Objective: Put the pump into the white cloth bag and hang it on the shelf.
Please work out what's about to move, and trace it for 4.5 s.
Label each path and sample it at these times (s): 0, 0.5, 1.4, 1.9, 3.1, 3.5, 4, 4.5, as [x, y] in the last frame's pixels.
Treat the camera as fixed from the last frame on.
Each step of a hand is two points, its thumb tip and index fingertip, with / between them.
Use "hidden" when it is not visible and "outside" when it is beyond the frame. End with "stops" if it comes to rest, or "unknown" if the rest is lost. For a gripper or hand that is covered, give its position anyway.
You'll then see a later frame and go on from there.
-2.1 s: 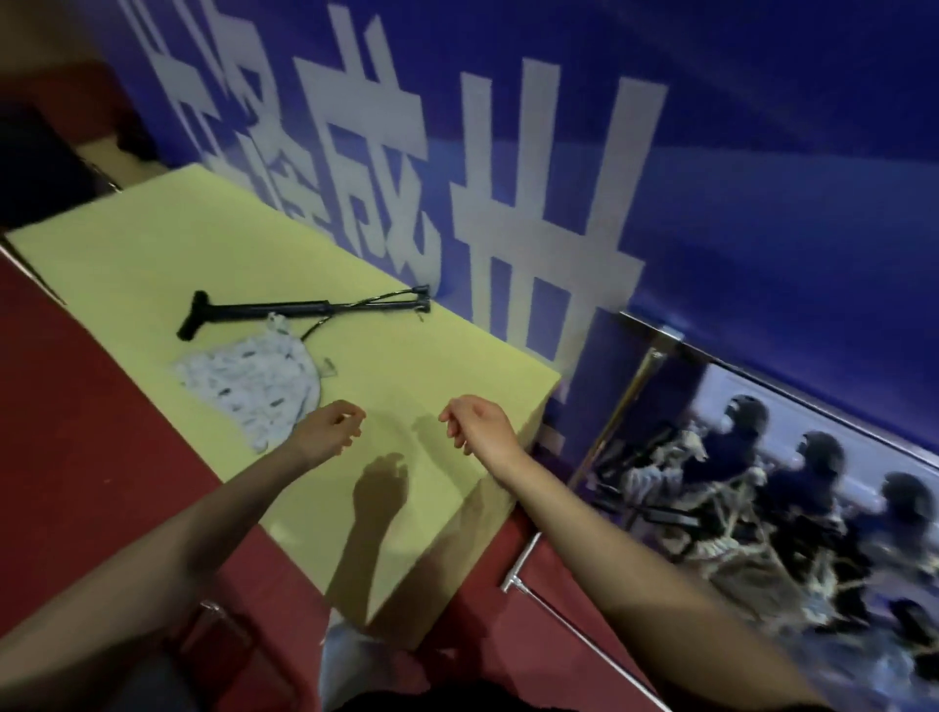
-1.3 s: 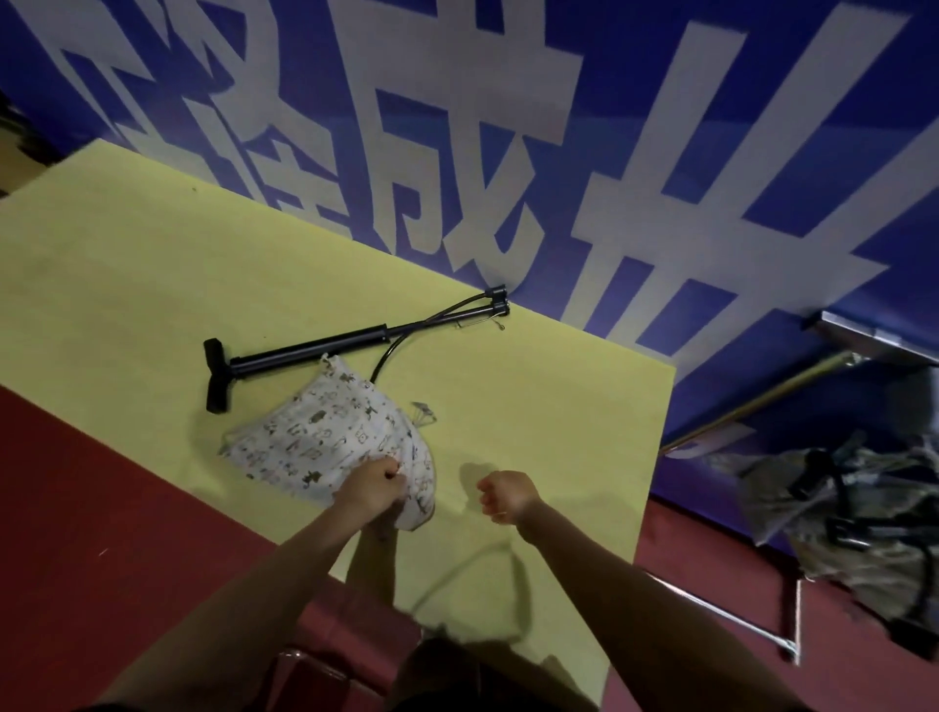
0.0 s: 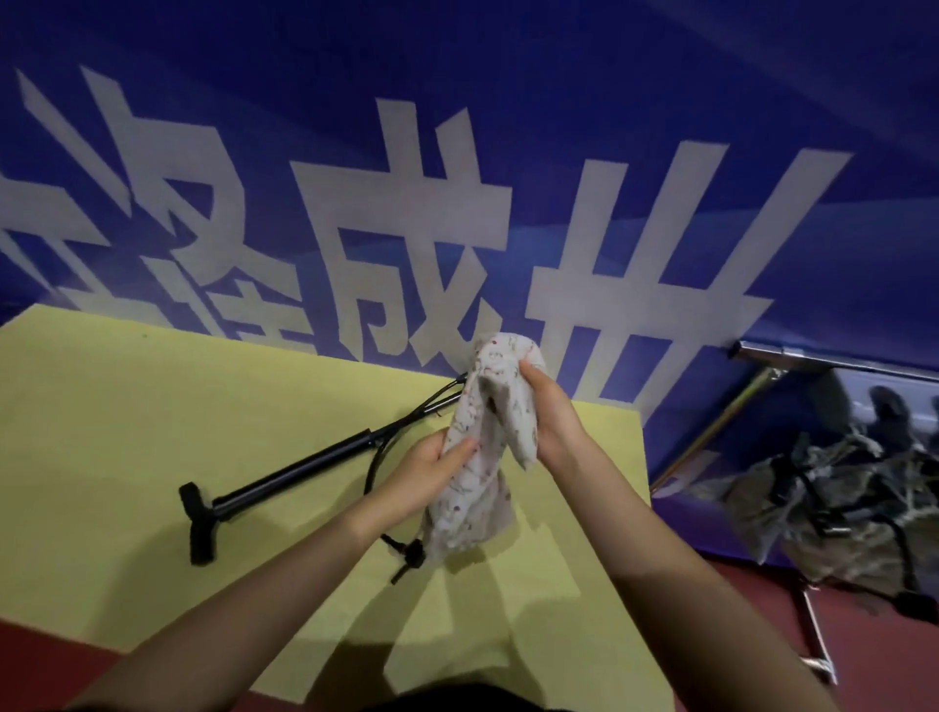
white patterned drawstring bag: [484, 440] [393, 412] [400, 409] [348, 404] [377, 444] [382, 461] [358, 474] [343, 511]
left hand: [472, 432]/[485, 431] [377, 358]/[401, 366] [400, 369]/[410, 378] [295, 339]/[325, 336] [390, 405]/[405, 412] [389, 427]/[406, 429] [369, 423]/[368, 418] [335, 463]/[352, 455]
right hand: [518, 360]/[489, 373] [417, 396]/[407, 398] [417, 330]/[383, 347] [446, 404]/[439, 413] [477, 404]/[482, 410] [470, 445]/[474, 461] [400, 459]/[391, 465] [368, 524]/[363, 521]

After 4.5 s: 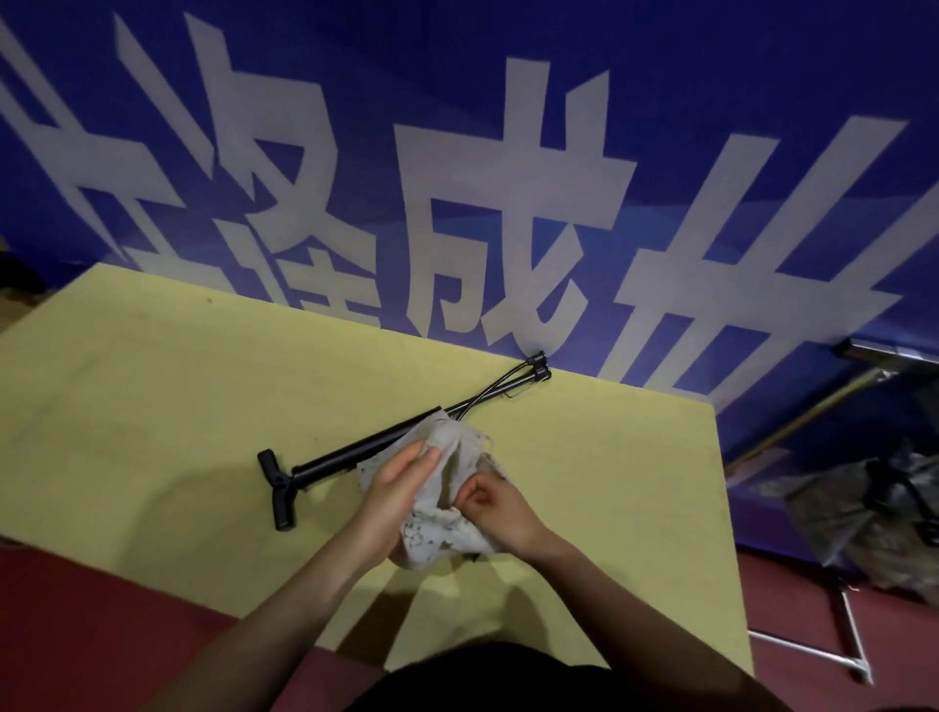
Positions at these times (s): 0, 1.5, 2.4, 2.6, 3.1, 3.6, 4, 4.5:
black hand pump: [403, 430] [414, 431] [434, 421] [441, 425] [397, 431] [398, 425] [421, 419] [420, 415]
white patterned drawstring bag: [437, 492] [579, 507] [577, 517] stops
left hand: [446, 446]/[460, 438] [458, 422]/[448, 412] [446, 429]/[437, 421] [446, 443]/[424, 429] [410, 442]/[397, 427] [418, 429]/[415, 437] [441, 419]/[438, 433] [453, 374]/[457, 407]
right hand: [460, 506]/[459, 504] [565, 476]/[561, 472] [543, 378]/[557, 381] [581, 335]/[578, 349] [587, 315]/[581, 333] [581, 290]/[565, 294] [603, 282]/[594, 287] [587, 302]/[567, 312]

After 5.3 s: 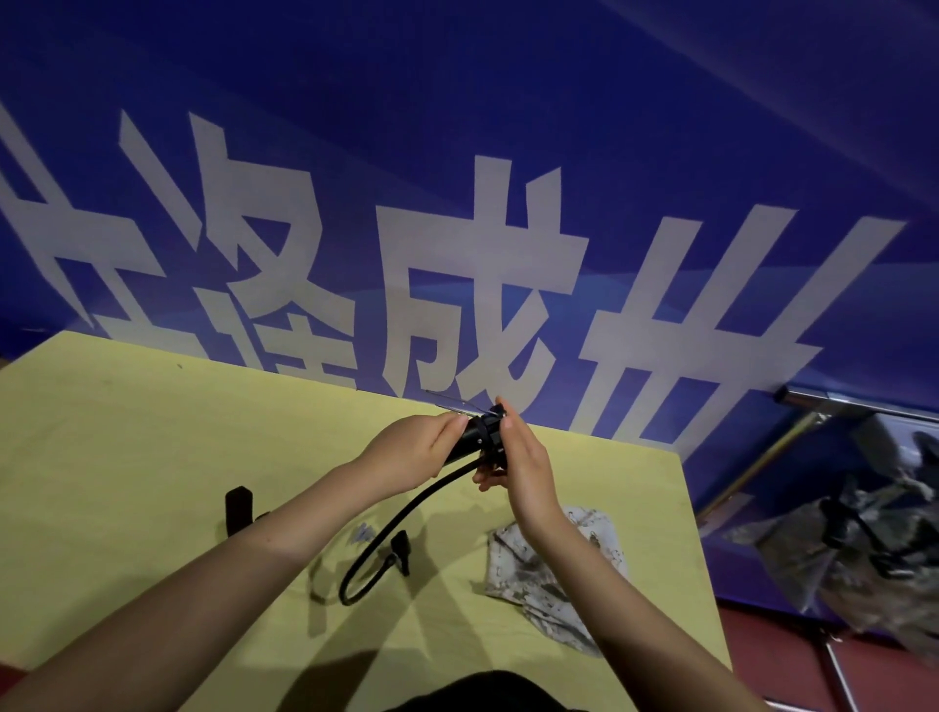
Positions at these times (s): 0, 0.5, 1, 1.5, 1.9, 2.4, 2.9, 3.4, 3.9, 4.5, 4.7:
black hand pump: [374, 476] [376, 470] [421, 377] [403, 414] [407, 428] [431, 437] [444, 453] [455, 478] [463, 490] [468, 497] [474, 496]
left hand: [461, 412]/[454, 446] [465, 422]/[457, 444] [440, 456]/[446, 478] [375, 367]/[383, 378] [400, 384]/[403, 388] [401, 382]/[426, 396] [378, 378]/[396, 377] [374, 364]/[376, 387] [387, 377]/[391, 394] [400, 387]/[399, 396] [411, 398]/[406, 402]
right hand: [502, 418]/[493, 395] [481, 424]/[470, 434] [532, 398]/[518, 401] [494, 463]/[483, 463] [482, 480]/[486, 458] [476, 450]/[463, 477] [458, 446]/[439, 490] [447, 471]/[451, 508] [451, 488]/[454, 521] [461, 500]/[464, 523] [468, 496]/[468, 526]

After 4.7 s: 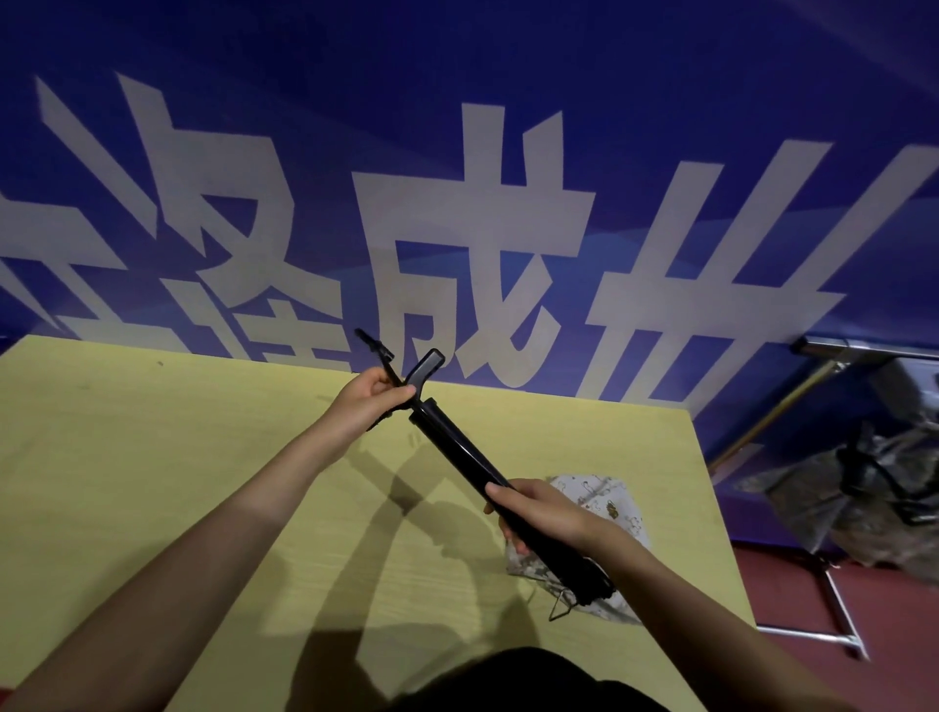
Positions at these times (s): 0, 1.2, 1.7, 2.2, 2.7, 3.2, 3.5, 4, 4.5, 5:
black hand pump: [490, 483] [628, 535] [716, 580] [780, 576] [661, 464] [599, 471] [612, 469] [618, 433] [602, 429] [613, 464]
white patterned drawstring bag: [584, 540] [584, 540] [597, 543] [607, 541] [513, 512] [522, 543] [502, 526] [507, 495] [438, 477] [466, 517]
left hand: [413, 386]/[408, 389] [534, 483]/[539, 491] [593, 520]/[587, 512] [572, 463]/[579, 476] [518, 418]/[520, 436] [520, 451]/[528, 489] [474, 440]/[472, 455] [471, 383]/[464, 393] [457, 386]/[454, 404] [476, 429]/[474, 454]
right hand: [483, 485]/[486, 513] [677, 444]/[686, 481] [801, 512]/[812, 546] [916, 549]/[903, 581] [760, 430]/[748, 448] [694, 427]/[667, 435] [716, 439]/[688, 450] [719, 423]/[700, 430] [704, 413]/[685, 428] [707, 450]/[692, 454]

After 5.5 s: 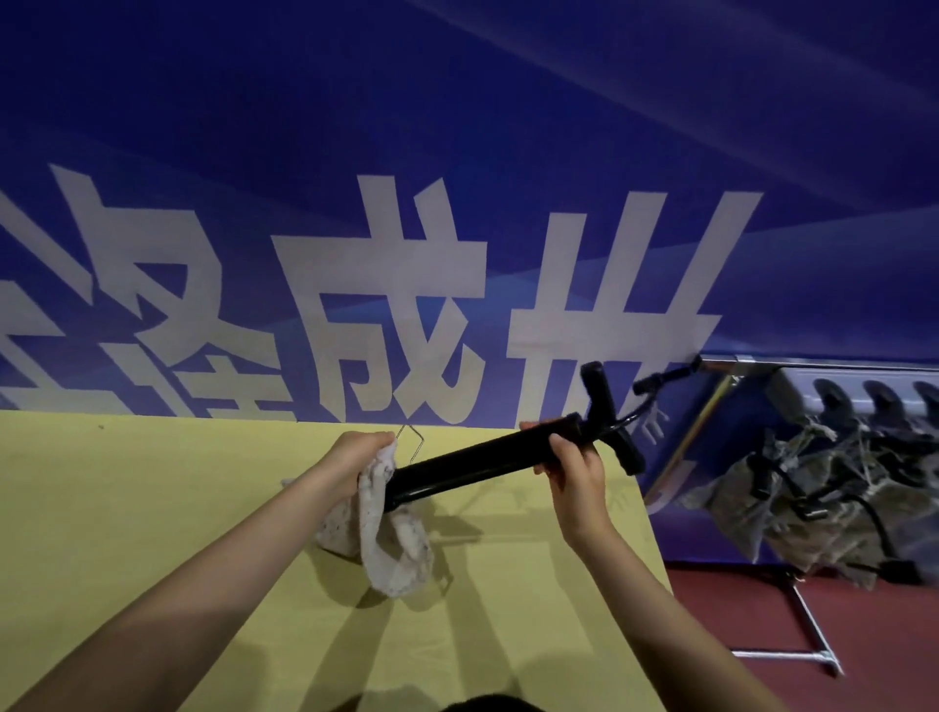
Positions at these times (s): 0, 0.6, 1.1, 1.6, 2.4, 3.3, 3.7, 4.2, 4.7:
black hand pump: [491, 458] [446, 467] [448, 418] [431, 472] [443, 521] [408, 493] [432, 492] [435, 487] [417, 500]
white patterned drawstring bag: [374, 526] [375, 509] [370, 499] [393, 490] [423, 568] [419, 520] [427, 525] [428, 514] [405, 531]
left hand: [392, 439]/[391, 460] [402, 429]/[406, 446] [386, 407]/[395, 422] [392, 373]/[421, 388] [410, 419]/[428, 431] [382, 398]/[395, 418] [399, 397]/[402, 425] [353, 453]/[344, 464] [337, 386]/[345, 396]
right hand: [546, 435]/[532, 433] [482, 433]/[471, 427] [497, 389]/[482, 386] [445, 436]/[441, 431] [454, 448]/[439, 476] [524, 429]/[526, 445] [449, 401]/[455, 386] [452, 410]/[452, 411] [423, 421]/[421, 422]

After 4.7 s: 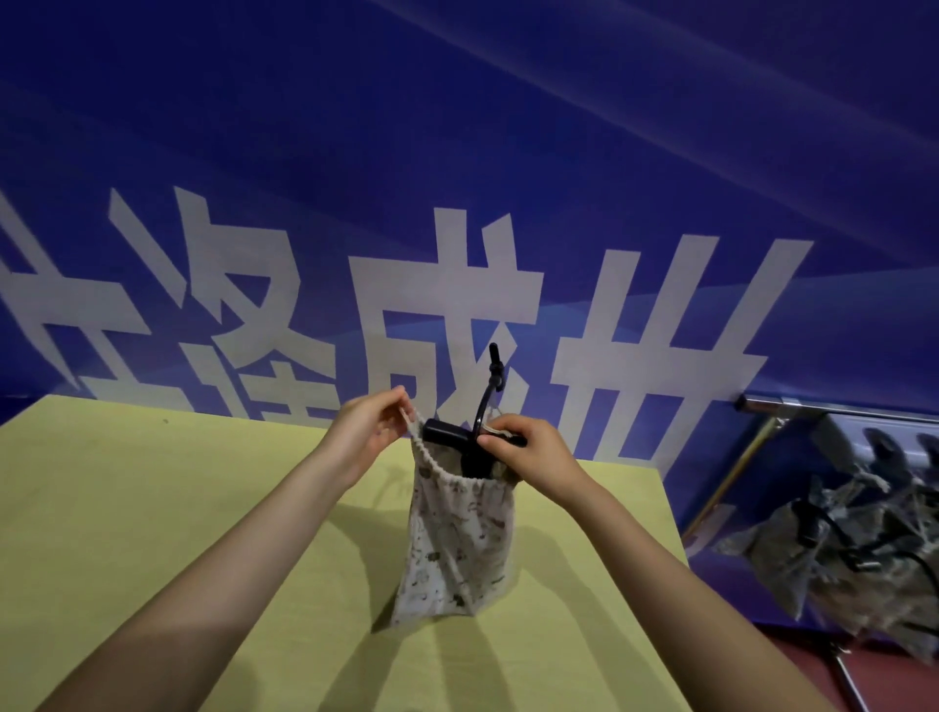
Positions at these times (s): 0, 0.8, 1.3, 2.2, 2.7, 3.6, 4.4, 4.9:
black hand pump: [469, 506] [453, 511] [460, 509] [602, 530] [886, 639] [934, 678] outside outside
white patterned drawstring bag: [458, 536] [444, 539] [450, 534] [583, 553] [878, 660] [926, 692] outside outside
left hand: [403, 394]/[410, 403] [449, 432]/[445, 447] [465, 434]/[456, 454] [579, 402]/[604, 419] [882, 460]/[925, 493] [938, 526]/outside outside outside
right hand: [479, 433]/[477, 434] [468, 434]/[462, 444] [515, 398]/[494, 395] [617, 471]/[648, 491] [891, 567]/[933, 596] outside outside outside

